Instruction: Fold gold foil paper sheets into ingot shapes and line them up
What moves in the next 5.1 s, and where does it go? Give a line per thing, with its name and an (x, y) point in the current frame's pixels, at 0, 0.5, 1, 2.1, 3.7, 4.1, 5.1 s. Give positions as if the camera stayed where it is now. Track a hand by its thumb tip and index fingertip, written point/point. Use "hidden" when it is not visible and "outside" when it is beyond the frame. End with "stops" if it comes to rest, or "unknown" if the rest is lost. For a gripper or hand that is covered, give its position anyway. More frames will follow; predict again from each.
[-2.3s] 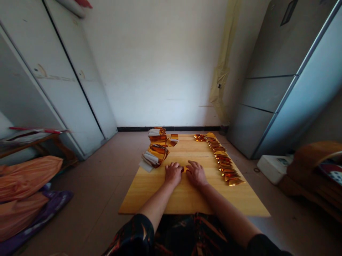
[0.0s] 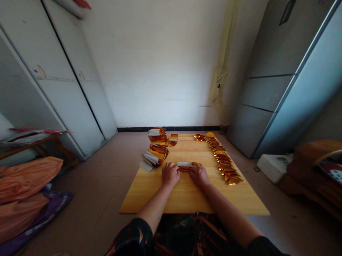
right hand: (190, 171)/(189, 171) (191, 166)/(191, 169) (192, 166)/(192, 167) (190, 167)/(189, 168) (193, 164)/(195, 163) (182, 169)/(190, 163) (189, 166)/(186, 164)

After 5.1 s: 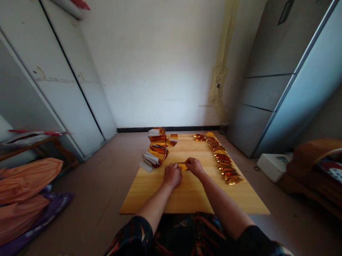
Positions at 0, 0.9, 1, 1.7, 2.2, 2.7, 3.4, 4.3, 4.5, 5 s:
left hand: (180, 172)/(182, 171) (175, 168)/(178, 167) (176, 167)/(178, 167) (176, 166)/(178, 166) (176, 171)/(180, 171) (179, 172)/(180, 172) (180, 172)/(180, 162) (179, 173)/(181, 171) (179, 173)/(181, 172) (178, 176)/(182, 174)
right hand: (189, 166)/(186, 165) (188, 169)/(185, 167) (188, 169)/(185, 167) (188, 169)/(186, 167) (193, 166)/(191, 163) (194, 170)/(191, 159) (192, 172)/(190, 165) (195, 173)/(191, 171) (196, 174)/(191, 173) (195, 175)/(192, 177)

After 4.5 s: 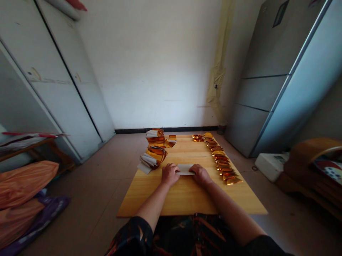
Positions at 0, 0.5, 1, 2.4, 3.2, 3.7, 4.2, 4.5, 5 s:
left hand: (177, 174)/(180, 172) (176, 176)/(180, 175) (181, 172)/(180, 174) (181, 172)/(180, 174) (181, 172)/(182, 171) (181, 173)/(182, 176) (182, 173)/(183, 174) (182, 173)/(185, 174) (183, 172)/(188, 171)
right hand: (194, 174)/(189, 173) (194, 175)/(190, 177) (192, 170)/(189, 162) (188, 166)/(184, 163) (187, 171)/(183, 170) (198, 170)/(193, 168) (194, 172)/(193, 167) (193, 171)/(193, 168) (193, 166)/(194, 167)

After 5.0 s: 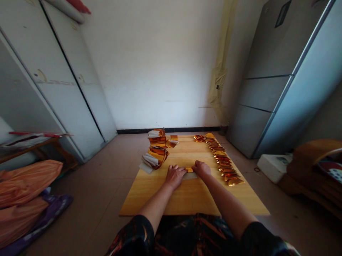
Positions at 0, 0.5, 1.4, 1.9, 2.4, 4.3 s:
right hand: (194, 167)/(195, 167) (190, 167)/(195, 165) (193, 176)/(189, 174) (191, 174)/(189, 175) (193, 175)/(191, 176) (194, 177)/(192, 179)

